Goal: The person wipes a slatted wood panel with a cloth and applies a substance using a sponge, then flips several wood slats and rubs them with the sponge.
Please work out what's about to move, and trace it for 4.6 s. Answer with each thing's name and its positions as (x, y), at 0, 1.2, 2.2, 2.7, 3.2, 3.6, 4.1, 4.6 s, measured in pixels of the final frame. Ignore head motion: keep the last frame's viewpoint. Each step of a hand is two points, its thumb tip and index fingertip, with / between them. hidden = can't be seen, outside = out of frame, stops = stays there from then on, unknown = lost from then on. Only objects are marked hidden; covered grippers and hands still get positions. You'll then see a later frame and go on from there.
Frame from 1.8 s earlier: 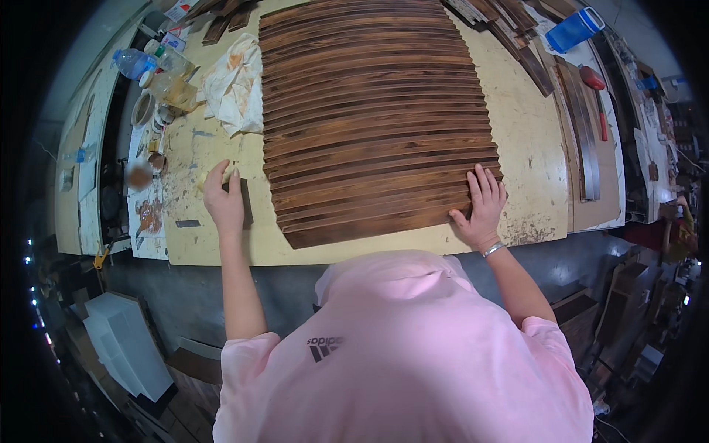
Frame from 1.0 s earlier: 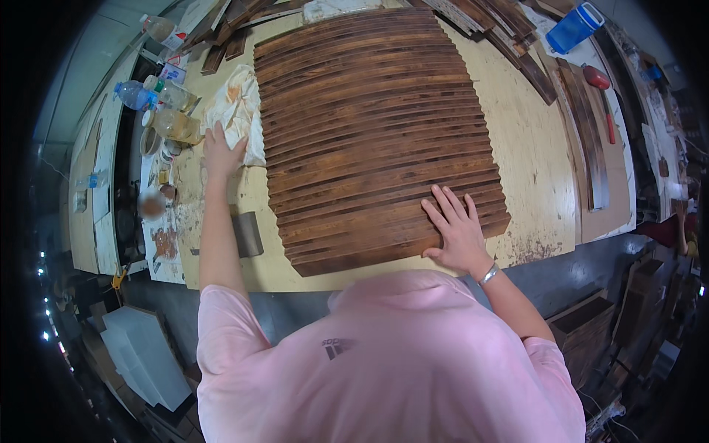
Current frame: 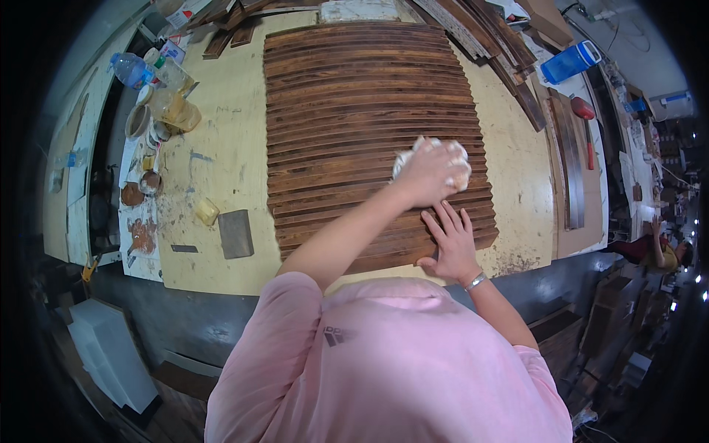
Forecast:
stained white cloth: (434, 164) (398, 135) (291, 97) (367, 98) (353, 82) (257, 97) (228, 133) (228, 133)
left hand: (447, 181)/(458, 164) (414, 154)/(415, 129) (312, 102)/(312, 96) (379, 112)/(381, 96) (372, 86)/(364, 69) (264, 100)/(264, 88) (190, 187)/(186, 183) (212, 210)/(195, 205)
right hand: (417, 261)/(425, 212) (447, 132)/(461, 104) (433, 116)/(454, 90) (435, 115)/(455, 90) unknown

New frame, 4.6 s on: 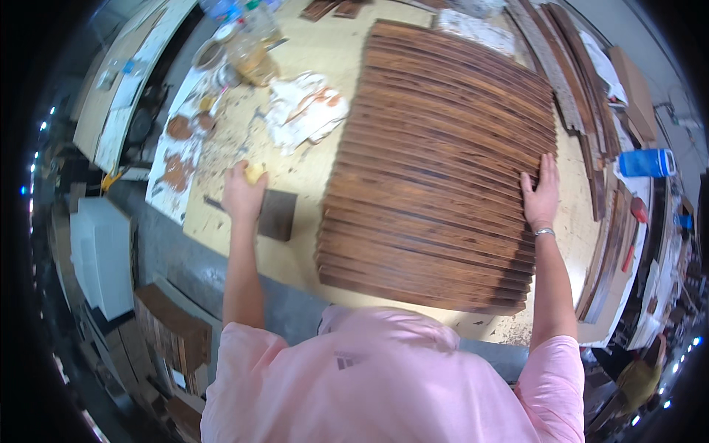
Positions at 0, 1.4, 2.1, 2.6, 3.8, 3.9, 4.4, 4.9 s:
small yellow sponge: (254, 174) (421, 87) (420, 91) (318, 89) (546, 141) (527, 124) (535, 130) (462, 108)
left hand: (261, 174)/(245, 163) (401, 92)/(419, 87) (388, 87)/(407, 87) (292, 99)/(302, 84) (526, 132)/(535, 132) (505, 115)/(517, 116) (510, 119)/(521, 124) (423, 100)/(438, 99)
right hand: (526, 173)/(548, 153) (520, 176)/(545, 157) (517, 175)/(543, 157) (516, 175)/(542, 157) (515, 174)/(536, 163) stops

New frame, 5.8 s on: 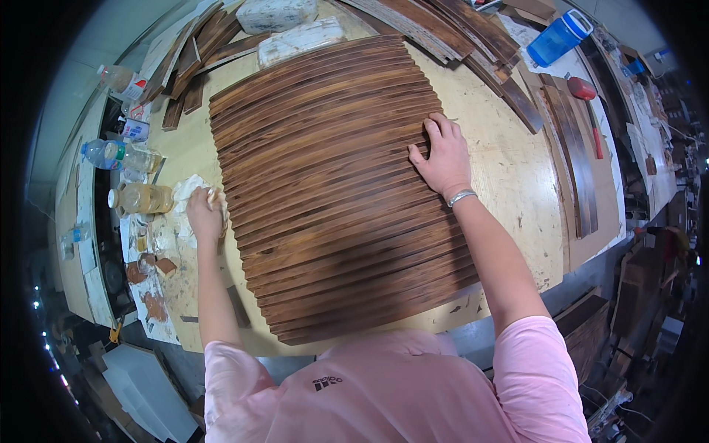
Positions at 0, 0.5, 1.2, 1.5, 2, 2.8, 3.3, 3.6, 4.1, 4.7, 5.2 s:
stained white cloth: (197, 202) (346, 129) (370, 118) (476, 109) (354, 85) (458, 99) (386, 160) (470, 149) (519, 184) (320, 233) (198, 237)
left hand: (211, 194)/(202, 185) (383, 136)/(379, 111) (286, 148)/(268, 127) (286, 147)/(269, 126) (281, 150)/(265, 128) (281, 148)/(265, 126) (278, 146)/(262, 125) (277, 145)/(262, 124) (276, 141)/(261, 121) (334, 250)/(311, 219) (229, 243)/(207, 223)
right hand: (413, 148)/(426, 124) (413, 149)/(426, 126) (336, 148)/(337, 116) (459, 107)/(456, 93) (331, 103)/(324, 88) (454, 123)/(450, 118) (385, 185)/(377, 182) (452, 167)/(453, 162) (497, 168)/(500, 163) (343, 293)/(335, 242) (383, 323)/(363, 285)

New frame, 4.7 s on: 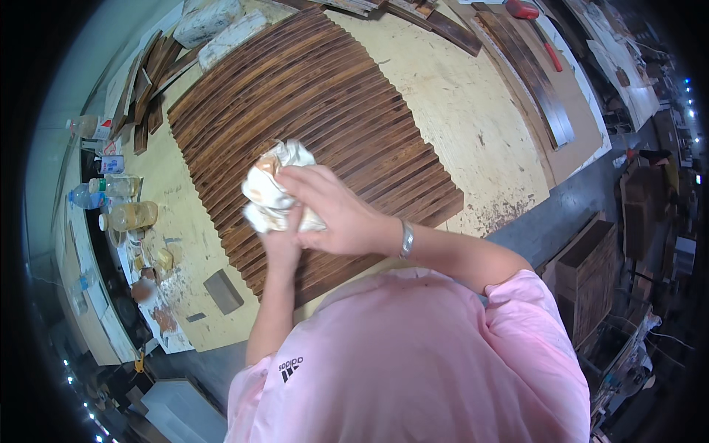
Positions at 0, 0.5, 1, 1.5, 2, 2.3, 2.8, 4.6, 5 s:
stained white cloth: (279, 190) (179, 231) stops
small yellow sponge: (164, 259) hidden hidden hidden hidden hidden hidden (163, 281) (345, 246)
left hand: (294, 203)/(270, 182) (206, 227)/(184, 215) (317, 239)/(304, 214) (350, 261)/(331, 221) (351, 260)/(331, 221) (351, 260)/(332, 222) (349, 261)/(330, 223) (164, 270)/(160, 269) (333, 243)/(328, 209)
right hand: (303, 236)/(281, 186) (367, 270)/(333, 233) (404, 194)/(410, 173) (425, 173)/(428, 165) (425, 171)/(428, 165) (428, 172)/(428, 167) (437, 203)/(454, 157) (435, 206)/(448, 163) (428, 209)/(444, 166)

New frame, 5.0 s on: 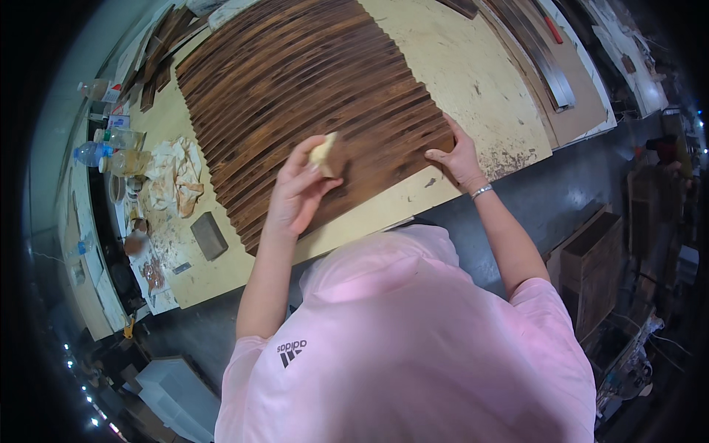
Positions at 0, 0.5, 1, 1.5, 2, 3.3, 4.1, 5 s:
small yellow sponge: (325, 154) (443, 130) (433, 131) (395, 145) (421, 120) (426, 105) (247, 196) (157, 255)
left hand: (318, 168)/(316, 138) (422, 145)/(432, 119) (409, 145)/(423, 122) (371, 151)/(395, 136) (401, 129)/(424, 111) (403, 113)/(423, 94) (250, 208)/(238, 187) (165, 216)/(152, 211)
right hand: (423, 155)/(440, 114) (412, 157)/(432, 116) (411, 157)/(431, 116) (410, 158)/(432, 115) (412, 155)/(434, 116) (412, 156)/(435, 115) (422, 152)/(439, 115) (459, 138)/(471, 121)

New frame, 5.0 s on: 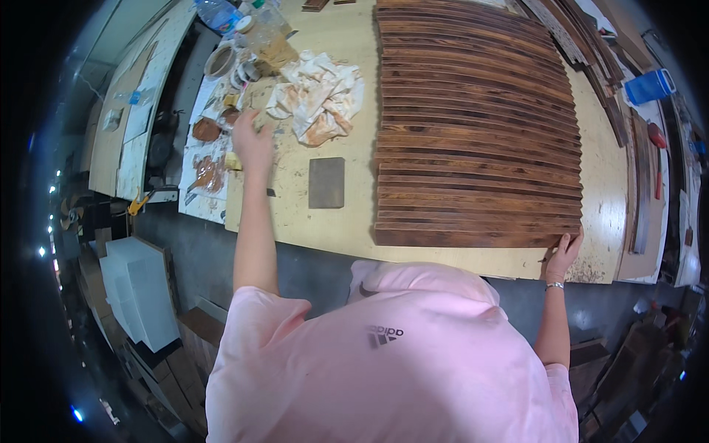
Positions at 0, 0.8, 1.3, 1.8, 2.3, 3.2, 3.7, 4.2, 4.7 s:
stained white cloth: (317, 96) (493, 180) (522, 184) (331, 162) (291, 113) stops
panel of brown wood slats: (476, 127) (476, 127) (476, 127) (476, 127) (476, 127) (483, 105) (482, 120) (479, 127) (478, 135)
left hand: (269, 126)/(258, 111) (503, 238)/(524, 194) (509, 232)/(541, 209) (316, 165)/(327, 138) (330, 161)/(324, 135) (439, 6)/(417, 8) (446, 23)/(427, 25) (449, 30)/(430, 30) outside
right hand: (566, 232)/(579, 225) (555, 233)/(569, 224) (560, 230)/(568, 219) (561, 228)/(573, 218) (478, 250)/(495, 200) (464, 226)/(470, 181) (468, 221)/(474, 186) (544, 54)/(550, 47) (539, 58)/(543, 63)

